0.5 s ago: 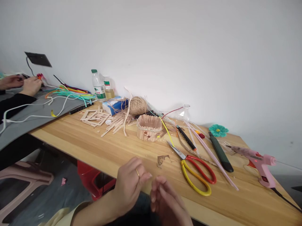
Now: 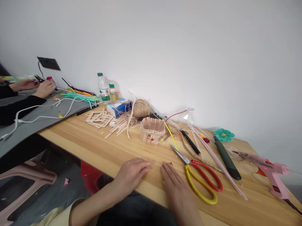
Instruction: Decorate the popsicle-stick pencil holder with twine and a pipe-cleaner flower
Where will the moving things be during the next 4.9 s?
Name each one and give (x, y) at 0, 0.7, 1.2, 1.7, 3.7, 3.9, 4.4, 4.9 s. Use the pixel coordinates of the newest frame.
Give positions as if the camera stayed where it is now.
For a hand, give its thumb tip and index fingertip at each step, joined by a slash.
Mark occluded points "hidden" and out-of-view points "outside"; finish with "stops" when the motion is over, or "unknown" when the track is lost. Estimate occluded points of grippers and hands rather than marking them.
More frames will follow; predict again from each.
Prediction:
popsicle-stick pencil holder: (152, 131) (152, 131) (152, 131) (155, 138) (151, 127) stops
braided twine length: (201, 161) (201, 161) (201, 161) (188, 147) (206, 153) (198, 164) (178, 160) (169, 156)
left hand: (148, 166)/(152, 167) (137, 141)/(138, 127) (147, 144)/(149, 121) (149, 151)/(151, 128) (157, 130)/(155, 132) (178, 144)/(176, 152) (172, 154)/(175, 145) (170, 157)/(172, 154)
right hand: (167, 181)/(159, 169) (204, 165)/(195, 160) (199, 163)/(195, 161) (192, 147)/(192, 153) unknown

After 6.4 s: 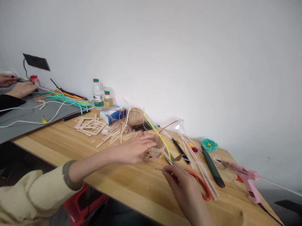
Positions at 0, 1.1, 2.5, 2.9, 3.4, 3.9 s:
popsicle-stick pencil holder: (153, 147) (148, 157) (151, 161) (148, 161) (145, 153) (143, 143)
braided twine length: (159, 169) (214, 214) (157, 173) (152, 168) (163, 142) (161, 141)
left hand: (144, 157)/(156, 148) (150, 154)/(154, 142) (135, 181)/(145, 145) (132, 178)/(140, 144) (130, 157)/(135, 144) (127, 148)/(136, 138)
right hand: (165, 171)/(163, 175) (151, 168)/(149, 171) (169, 168)/(172, 170) (164, 163)/(167, 166) (173, 151)/(165, 147) (169, 159)/(164, 155)

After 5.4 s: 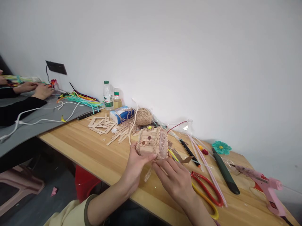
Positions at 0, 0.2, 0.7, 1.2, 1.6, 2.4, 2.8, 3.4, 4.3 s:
popsicle-stick pencil holder: (152, 143) (152, 144) (154, 142) (157, 141) (155, 139) (158, 132) (159, 133) (160, 132) (164, 131)
braided twine length: (156, 151) (157, 150) (159, 150) (159, 153) (158, 150) (159, 143) (159, 146) (161, 145) (162, 142)
left hand: (157, 152)/(142, 141) (157, 155)/(142, 142) (158, 155)/(144, 138) (151, 155)/(156, 132) (148, 148)/(152, 128) (149, 143)/(149, 142) (147, 145)/(150, 146) (146, 145)/(148, 146) (149, 139)/(148, 136)
right hand: (159, 168)/(153, 165) (158, 165)/(153, 166) (157, 159)/(159, 158) (149, 156)/(171, 137) (148, 149)/(167, 137) (155, 146)/(172, 134) (166, 143)/(170, 135) (172, 145)/(174, 134) (174, 141)/(178, 134)

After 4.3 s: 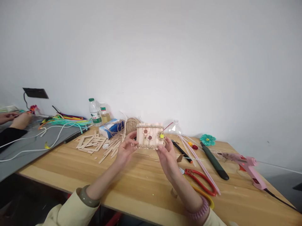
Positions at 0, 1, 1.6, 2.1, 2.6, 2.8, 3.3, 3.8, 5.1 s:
popsicle-stick pencil holder: (150, 136) (145, 133) (146, 133) (142, 134) (142, 134) (140, 135) (138, 136) (142, 132) (139, 133)
braided twine length: (150, 147) (147, 145) (146, 145) (144, 148) (143, 148) (142, 149) (141, 151) (146, 140) (146, 161)
left hand: (138, 146)/(136, 144) (134, 138)/(139, 132) (133, 135)/(144, 131) (131, 134)/(144, 131) (132, 135)/(143, 130) (131, 135)/(140, 132) (132, 136)/(142, 134) (131, 133)/(141, 131) (136, 150)/(139, 150)
right hand: (159, 144)/(164, 136) (147, 150)/(160, 136) (155, 147)/(157, 146) (154, 150)/(152, 148) (154, 150)/(151, 149) (153, 151)/(150, 150) (152, 151)/(149, 152) (157, 145)/(156, 141) (144, 173)/(151, 182)

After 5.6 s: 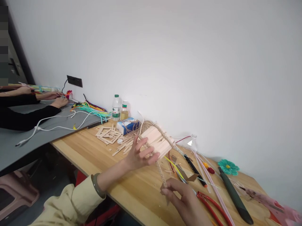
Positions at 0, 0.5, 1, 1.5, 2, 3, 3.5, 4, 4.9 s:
popsicle-stick pencil holder: (156, 141) (167, 160) (167, 162) (166, 174) (168, 181) (177, 176) (176, 162) (161, 161) (161, 160)
braided twine length: (161, 174) (166, 206) (173, 177) (172, 180) (172, 180) (168, 186) (154, 157) (139, 163) (170, 211)
left hand: (152, 153)/(158, 159) (161, 180)/(170, 191) (166, 181)/(173, 172) (170, 199)/(166, 185) (154, 174)/(163, 171) (149, 175)/(158, 170) (150, 165)/(150, 165) (138, 162)/(139, 159) (148, 172)/(152, 174)
right hand: (162, 188)/(164, 199) (168, 180)/(177, 162) (165, 178)/(169, 169) (175, 185)/(171, 178) (178, 188)/(177, 181) (183, 196)/(176, 194) (180, 166)/(178, 161) (153, 176)/(148, 173) (187, 192)/(183, 188)

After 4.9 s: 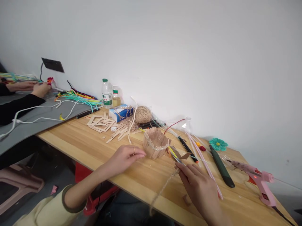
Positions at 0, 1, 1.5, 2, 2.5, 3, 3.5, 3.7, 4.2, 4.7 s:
popsicle-stick pencil holder: (156, 143) (157, 149) (165, 145) (162, 145) (155, 136) (156, 136) (157, 140) (158, 141) (156, 140) (155, 138)
braided twine length: (165, 186) (168, 189) (172, 186) (175, 184) (192, 172) (168, 157) (158, 154) stops
left hand: (142, 155)/(147, 157) (143, 137)/(147, 130) (161, 160)/(160, 139) (160, 161)/(158, 137) (152, 148)/(152, 134) (151, 144)/(150, 134) (148, 143)/(152, 138) (144, 140)/(153, 136) (152, 149)/(148, 136) (149, 147)/(146, 135)
right hand: (180, 169)/(177, 166) (177, 162)/(167, 147) unknown

